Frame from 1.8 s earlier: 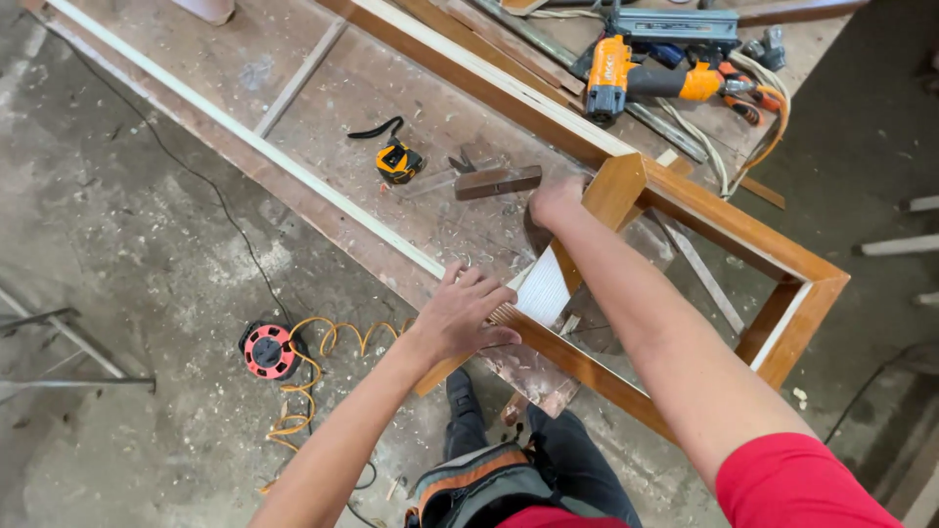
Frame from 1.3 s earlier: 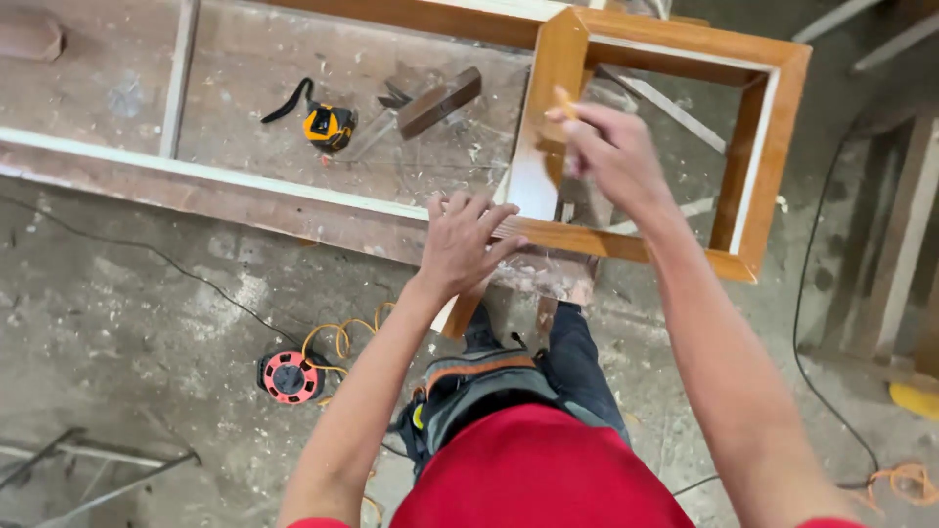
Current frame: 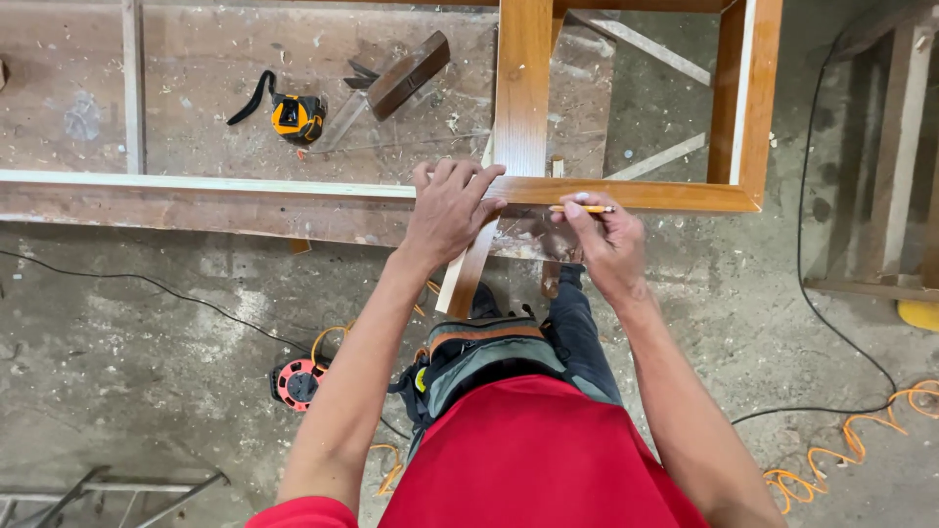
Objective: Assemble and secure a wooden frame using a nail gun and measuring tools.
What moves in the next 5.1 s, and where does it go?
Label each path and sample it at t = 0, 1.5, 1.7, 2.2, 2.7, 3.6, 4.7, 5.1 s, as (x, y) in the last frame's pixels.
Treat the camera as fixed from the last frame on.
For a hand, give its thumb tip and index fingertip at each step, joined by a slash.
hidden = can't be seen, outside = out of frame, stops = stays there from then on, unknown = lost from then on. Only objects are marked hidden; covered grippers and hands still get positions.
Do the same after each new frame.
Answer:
yellow pencil: (581, 208) (548, 206) (548, 203) (551, 204) (551, 203) hidden (592, 235) (555, 197)
right hand: (573, 207)/(565, 202) (532, 205)/(537, 200) (532, 204)/(537, 199) (532, 204)/(537, 197) (533, 203)/(537, 196) (589, 281)/(592, 264) (573, 242)/(569, 243) (543, 199)/(539, 194)

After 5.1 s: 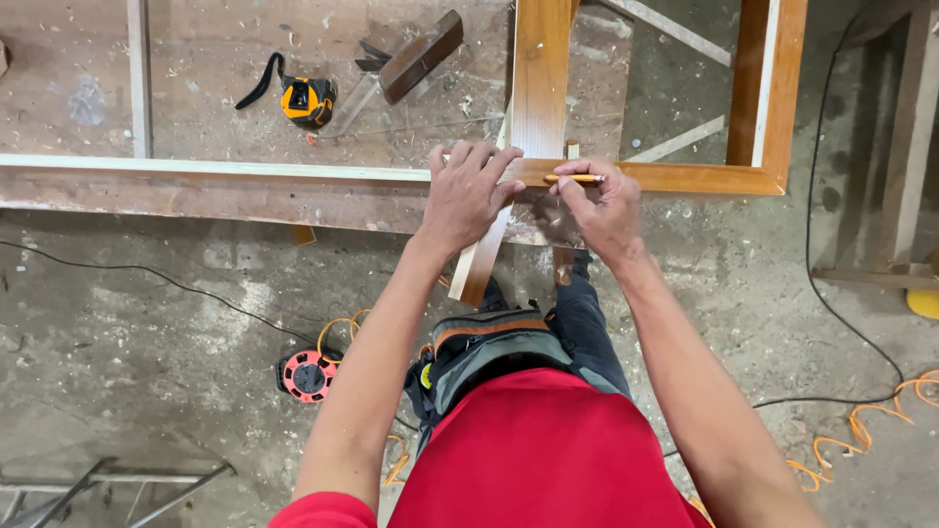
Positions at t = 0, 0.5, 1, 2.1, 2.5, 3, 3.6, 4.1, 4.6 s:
yellow pencil: (575, 177) (573, 181) (571, 178) (572, 176) (624, 160) hidden hidden hidden hidden
long mitered wooden trim strip: (641, 177) (640, 181) (643, 186) (643, 185) (636, 188) (594, 197) (446, 171) (549, 157) (771, 144)
left hand: (522, 185)/(518, 151) (522, 187)/(516, 154) (522, 187)/(516, 155) (522, 187)/(516, 156) (522, 194)/(513, 156) (482, 200)/(463, 146) (454, 161)/(465, 148) (560, 168)/(571, 165) (793, 152)/(778, 170)
right hand: (564, 180)/(559, 175) (563, 184)/(558, 179) (561, 181)/(558, 178) (562, 181)/(558, 178) (606, 158)/(597, 135) (615, 223)/(610, 180) (572, 181)/(561, 167) (628, 209)/(627, 231) (798, 159)/(796, 203)

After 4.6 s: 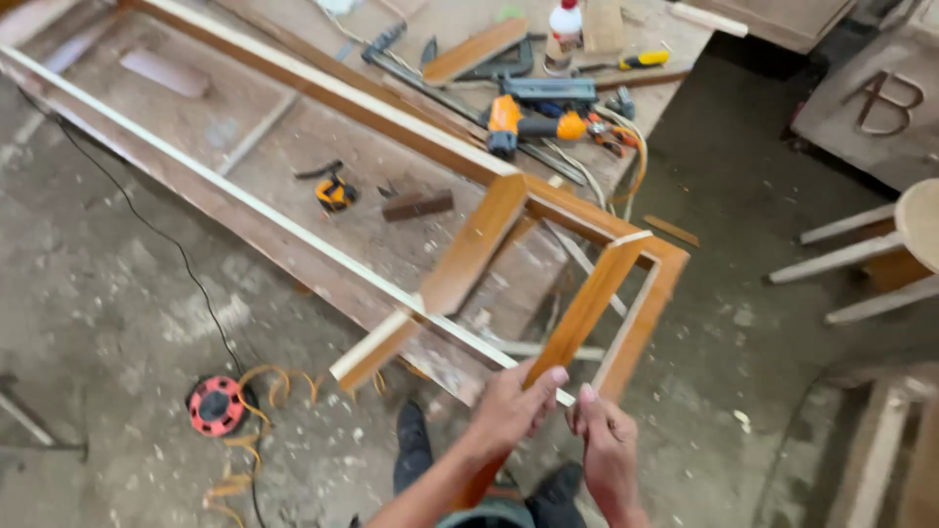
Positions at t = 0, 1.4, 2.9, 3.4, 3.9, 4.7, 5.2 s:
long mitered wooden trim strip: (555, 359) (639, 429) (263, 280) (250, 269) (222, 262) (238, 293) (257, 311)
clear acrylic triangle square: (358, 215) (358, 215) (358, 215) (376, 218) (349, 172) (207, 377) (216, 385)
dark wooden hand plane: (418, 205) (418, 205) (391, 169) (386, 163) stops
left hand: (559, 370)/(560, 384) (635, 445)/(630, 428) (249, 281)/(275, 289) (249, 263)/(270, 270) (213, 258)/(245, 259) (153, 305)/(262, 280) (237, 322)/(273, 312)
right hand: (592, 390)/(584, 426) (677, 440)/(688, 487) (391, 182)/(396, 164) (403, 256)/(438, 225) (390, 204)/(403, 210) (356, 378)/(308, 359) (326, 398)/(338, 349)

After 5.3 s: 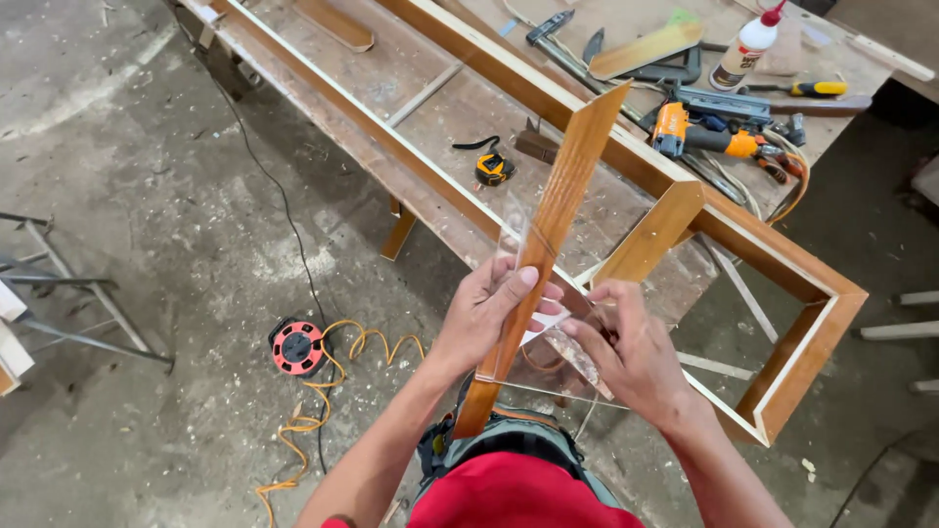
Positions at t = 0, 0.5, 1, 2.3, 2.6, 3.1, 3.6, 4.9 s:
yellow pencil: hidden hidden hidden hidden hidden hidden (626, 296) (604, 327)
long mitered wooden trim strip: (536, 264) (543, 264) (554, 275) (561, 275) (562, 275) (552, 276) (556, 282) (542, 267)
clear acrylic triangle square: (533, 331) (536, 330) (546, 336) (552, 337) (553, 337) (552, 339) (554, 343) (540, 327)
left hand: (527, 272)/(540, 270) (532, 289)/(548, 267) (547, 294)/(548, 291) (560, 289)/(555, 291) (562, 290)/(559, 290) (555, 282)/(550, 287) (561, 284)/(555, 289) (544, 275)/(542, 276)
right hand: (572, 329)/(601, 300) (570, 328)/(571, 293) (572, 291)/(573, 282) (579, 284)/(581, 282) (583, 285)/(582, 281) (654, 280)/(651, 266) (643, 263)/(625, 252) (586, 329)/(588, 310)

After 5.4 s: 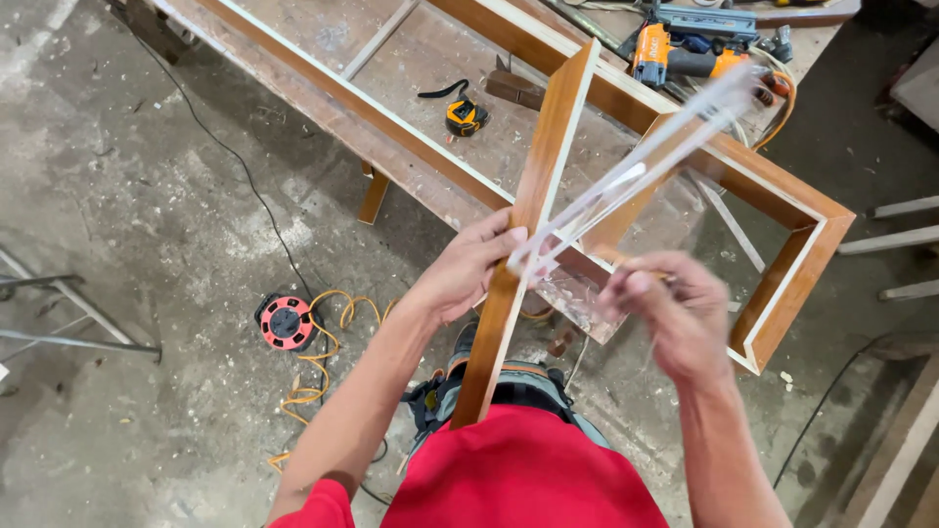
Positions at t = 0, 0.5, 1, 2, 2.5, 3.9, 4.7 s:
yellow pencil: (646, 273) (578, 290) (628, 224) hidden hidden hidden hidden
long mitered wooden trim strip: (524, 238) (545, 255) (556, 257) (555, 259) (552, 253) (542, 233) (543, 237)
clear acrylic triangle square: (631, 198) (538, 292) (531, 316) (545, 305) (557, 297) (542, 278) (549, 279)
left hand: (518, 229)/(543, 223) (517, 222)/(555, 197) (541, 307)/(547, 210) (554, 310)/(546, 223) (556, 305)/(550, 215) (546, 273)/(532, 201) (544, 284)/(533, 205)
right hand: (622, 286)/(613, 281) (579, 292)/(570, 290) (594, 291)/(617, 246) (587, 281)/(587, 263) (594, 273)/(592, 247) (584, 255)/(586, 239) (588, 251)/(585, 237)

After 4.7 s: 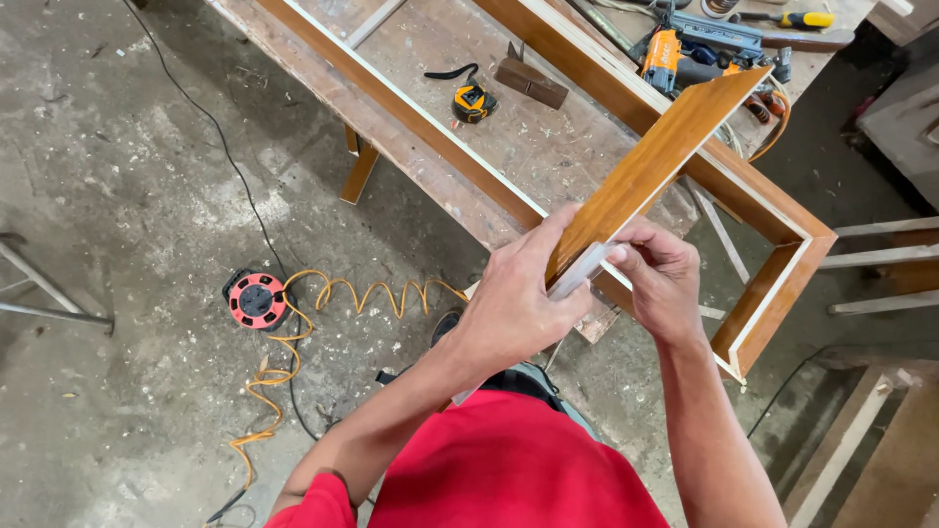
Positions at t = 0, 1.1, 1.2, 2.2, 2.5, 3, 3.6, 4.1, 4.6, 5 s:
yellow pencil: hidden hidden hidden (626, 258) (656, 261) (704, 285) hidden hidden (554, 144) hidden
long mitered wooden trim strip: (584, 238) (591, 241) (592, 241) (596, 242) (606, 244) (579, 278) (461, 138) (412, 89) (419, 85) (412, 93)
clear acrylic triangle square: (577, 279) (584, 284) (586, 285) (572, 318) (578, 321) (584, 340) (555, 201) (558, 142) (545, 127) (545, 127)
left hand: (581, 285)/(575, 203) (588, 293)/(582, 210) (587, 292)/(583, 209) (586, 294)/(581, 225) (596, 297)/(587, 227) (588, 309)/(586, 261) (481, 152)/(472, 114) (430, 94)/(415, 52) (442, 80)/(419, 51) (436, 81)/(405, 57)
right hand: (612, 253)/(609, 238) (615, 262)/(609, 250) (615, 262)/(608, 250) (657, 276)/(650, 257) (688, 278)/(686, 260) (712, 315)/(697, 295) (610, 235)/(603, 237) (575, 166)/(570, 171) (532, 163)/(547, 147) (482, 137)/(494, 116)

